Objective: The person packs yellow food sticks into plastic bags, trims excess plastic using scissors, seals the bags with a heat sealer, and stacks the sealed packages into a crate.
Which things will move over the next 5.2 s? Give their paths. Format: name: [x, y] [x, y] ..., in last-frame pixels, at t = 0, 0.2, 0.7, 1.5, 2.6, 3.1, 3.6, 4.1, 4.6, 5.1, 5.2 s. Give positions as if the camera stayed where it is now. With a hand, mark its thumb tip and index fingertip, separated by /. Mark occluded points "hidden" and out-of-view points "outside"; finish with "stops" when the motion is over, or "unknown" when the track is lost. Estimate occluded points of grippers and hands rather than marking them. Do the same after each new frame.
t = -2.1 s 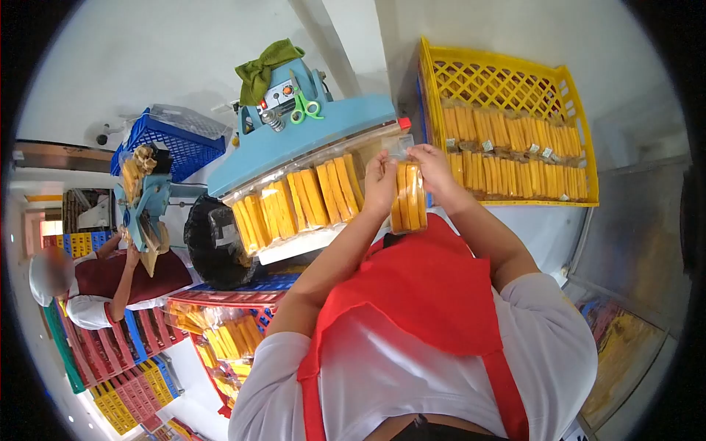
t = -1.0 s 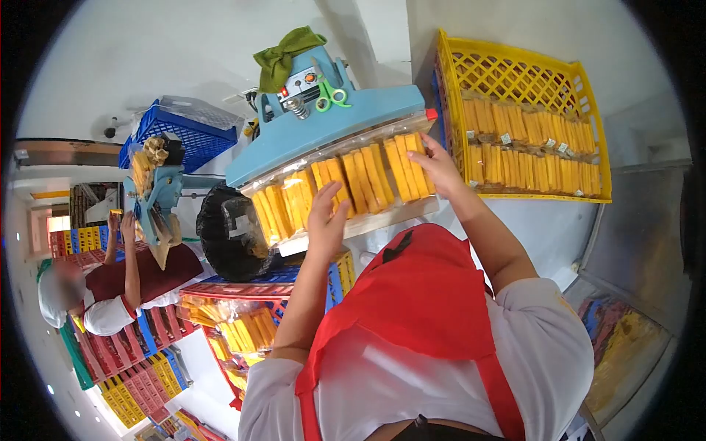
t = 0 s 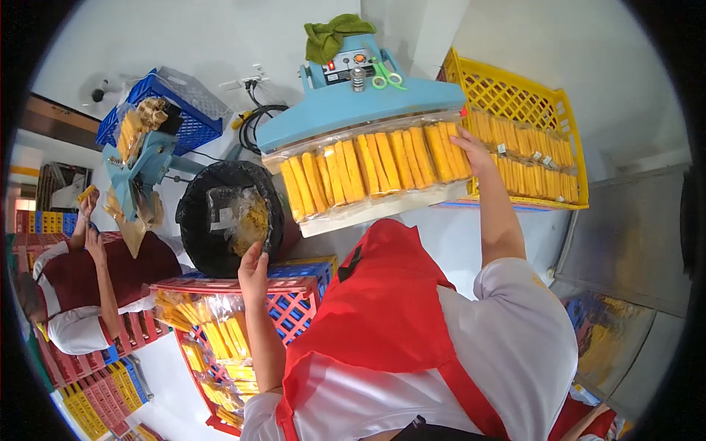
clear bag of yellow sticks: hidden hidden [229, 329] [231, 345] [193, 322] [195, 320] [196, 312] [191, 317] [180, 309] [201, 323] [212, 320]
left hand: [264, 255]/[257, 243] [264, 252]/[259, 242] [274, 245]/[283, 253] [255, 366]/[253, 366] [221, 328]/[181, 345] [222, 334]/[177, 336] [220, 330]/[177, 331] [195, 334]/[186, 310] [178, 328]/[165, 316] [221, 338]/[163, 334] [215, 338]/[168, 330]
right hand: [452, 137]/[446, 125] [450, 138]/[447, 126] [414, 54]/[410, 54] [271, 132]/[277, 118] [199, 268]/[182, 253] [178, 278]/[142, 227] [171, 249]/[143, 229] [168, 271]/[158, 252] [183, 284]/[175, 285] [200, 281]/[202, 306] [215, 281]/[217, 294]

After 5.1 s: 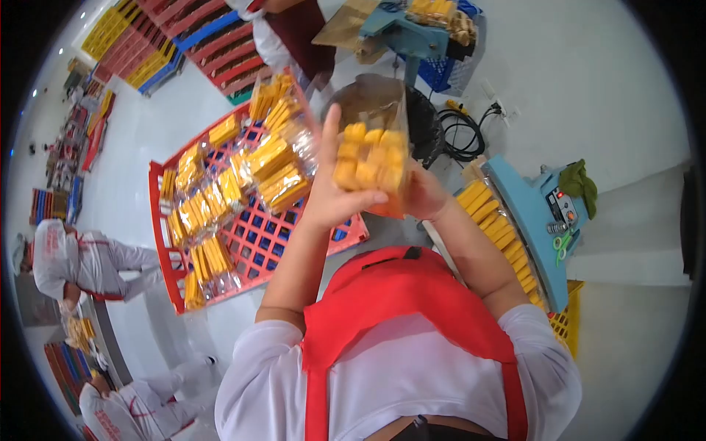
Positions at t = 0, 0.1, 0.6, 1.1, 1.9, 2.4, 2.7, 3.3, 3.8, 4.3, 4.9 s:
clear bag of yellow sticks: [372, 160] [376, 171] [392, 185] [401, 190] [366, 145] [364, 143] [369, 134] [344, 115] [359, 122] [372, 118] [382, 147]
left hand: [388, 197]/[333, 109] [379, 187]/[333, 113] [392, 164]/[366, 139] [383, 159]/[398, 161] [331, 117]/[360, 112] [355, 112]/[353, 108] [366, 119]/[336, 91] [370, 137]/[292, 91] [379, 157]/[317, 90] [391, 146]/[316, 87] [358, 122]/[387, 122]
right hand: [405, 147]/[366, 150] [405, 163]/[376, 162] [409, 167]/[402, 144] [391, 160]/[383, 148] [397, 129]/[375, 121] [386, 155]/[379, 137] [397, 167]/[398, 118] [384, 170]/[406, 116] [414, 131]/[383, 122] [411, 151]/[388, 127] [372, 115]/[358, 121]

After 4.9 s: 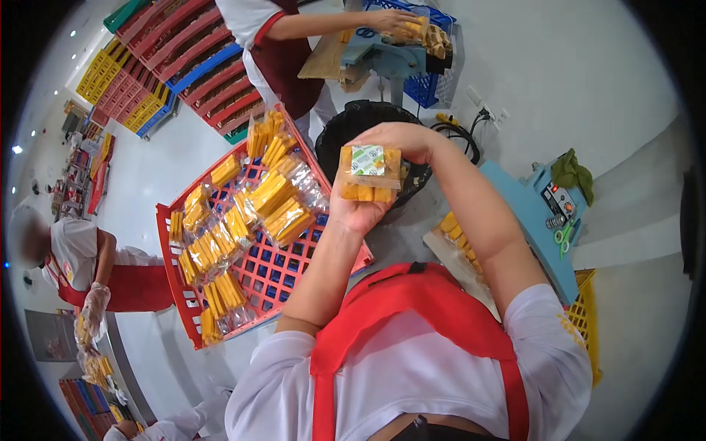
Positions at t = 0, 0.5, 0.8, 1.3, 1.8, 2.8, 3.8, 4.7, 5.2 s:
clear bag of yellow sticks: [370, 173] [378, 170] [383, 165] [377, 186] [322, 241] [336, 253] [347, 259] stops
clear bag of yellow sticks: [272, 192] [272, 192] [272, 192] [272, 192] [272, 192] [272, 192] [272, 160] [359, 170] [372, 171]
left hand: [345, 154]/[371, 149] [356, 155]/[381, 150] [362, 157]/[382, 148] [347, 165]/[375, 159] [309, 252]/[324, 227] [312, 261]/[322, 257] [292, 181]/[244, 161] [321, 163]/[344, 155] [353, 167]/[358, 149]
right hand: [356, 145]/[345, 152] [368, 143]/[358, 151] [371, 148]/[359, 155] [362, 156]/[351, 141] [324, 221]/[327, 223] [365, 266]/[364, 259] [363, 217]/[357, 185] [401, 172]/[369, 166] [390, 204]/[394, 167]

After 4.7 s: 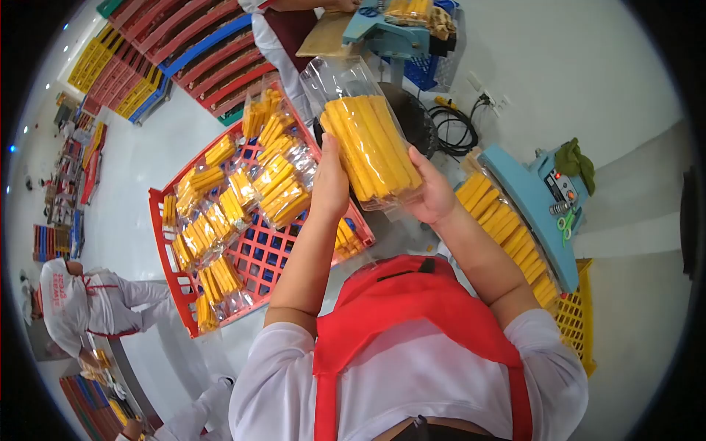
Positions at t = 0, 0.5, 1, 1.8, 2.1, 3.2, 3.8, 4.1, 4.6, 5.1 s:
clear bag of yellow sticks: [368, 146] [383, 146] [362, 147] [356, 157] [356, 160] [371, 169] [362, 145] [363, 164] [352, 172] [320, 207]
left hand: [327, 137]/[351, 130] [363, 141]/[367, 124] [338, 136]/[362, 127] [332, 139]/[364, 132] [333, 143]/[376, 139] [370, 224]/[338, 115] [330, 128]/[362, 110] [338, 142]/[370, 134] [327, 152]/[359, 143] [288, 181]/[340, 176]
right hand: [414, 149]/[379, 141] [402, 182]/[406, 143] [408, 169]/[404, 140] [391, 114]/[403, 80] [402, 107]/[412, 91] [423, 156]/[379, 159] [376, 139]/[367, 101] [332, 134]/[336, 153] [322, 141]/[326, 153] [357, 203]/[323, 181]

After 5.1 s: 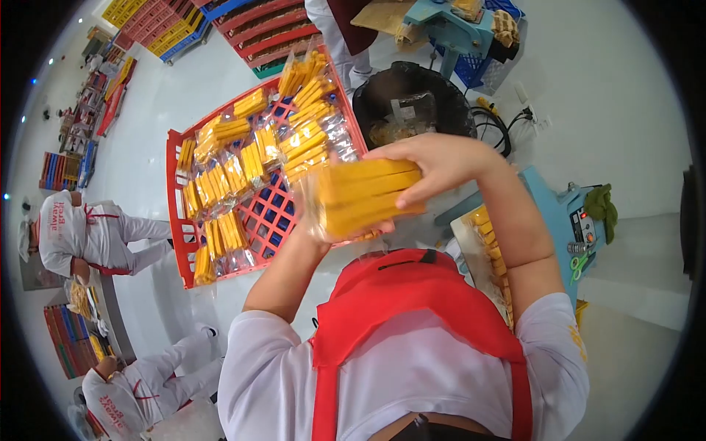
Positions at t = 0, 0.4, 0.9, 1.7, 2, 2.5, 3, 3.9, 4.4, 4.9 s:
clear bag of yellow sticks: [362, 196] [292, 213] [328, 222] [330, 219] [330, 219] [330, 219] [330, 219] hidden hidden hidden
clear bag of yellow sticks: [309, 163] [309, 163] [309, 163] [309, 163] [309, 165] [352, 115] [486, 52] [534, 86] [537, 185] [530, 218]
left hand: [329, 157]/[384, 165] [278, 215]/[294, 209] [329, 222]/[330, 225] [307, 183]/[291, 156] [295, 185]/[282, 159] [325, 129]/[310, 87] [518, 88]/[456, 62] [551, 113]/[517, 79] [527, 147]/[525, 132] [526, 179]/[529, 184]
right hand: [402, 202]/[369, 167] [298, 230]/[304, 213] [353, 221]/[351, 214] [389, 208]/[387, 201] [385, 184]/[387, 170] [398, 128]/[392, 130] [490, 137]/[487, 106] [539, 165]/[537, 139] [588, 254]/[579, 227] [556, 273]/[560, 251]

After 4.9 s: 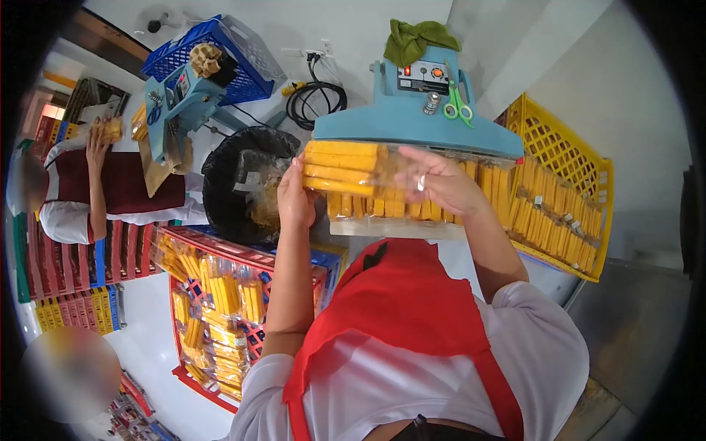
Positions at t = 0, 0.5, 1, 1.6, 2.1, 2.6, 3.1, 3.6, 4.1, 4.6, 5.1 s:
clear bag of yellow sticks: [346, 169] [369, 184] [373, 187] [369, 177] [372, 174] stops
single yellow food stick: hidden hidden hidden [446, 166] [368, 153] [257, 180] [236, 199] [231, 207] [209, 237] [205, 255] [228, 235]
green-handled scissors: [457, 105] [457, 105] [457, 105] [457, 105] [457, 105] [457, 105] [454, 103] [455, 96] [234, 199] [221, 220] [326, 93]
left hand: [298, 161]/[312, 153] [310, 169]/[326, 159] [317, 172]/[327, 167] [313, 173]/[317, 178] [374, 159]/[378, 139] [248, 188]/[260, 161] [221, 211]/[235, 185] [215, 216]/[230, 192] [193, 247]/[211, 219] [192, 264]/[207, 239] [227, 242]/[223, 224]
right hand: [414, 175]/[400, 150] [412, 176]/[404, 162] [412, 181]/[403, 169] [482, 170]/[475, 160] [416, 169]/[406, 155] [454, 98]/[458, 76] [452, 104]/[451, 80] [452, 105]/[455, 82] [270, 215]/[241, 187] [250, 230]/[222, 205] [333, 118]/[329, 84]

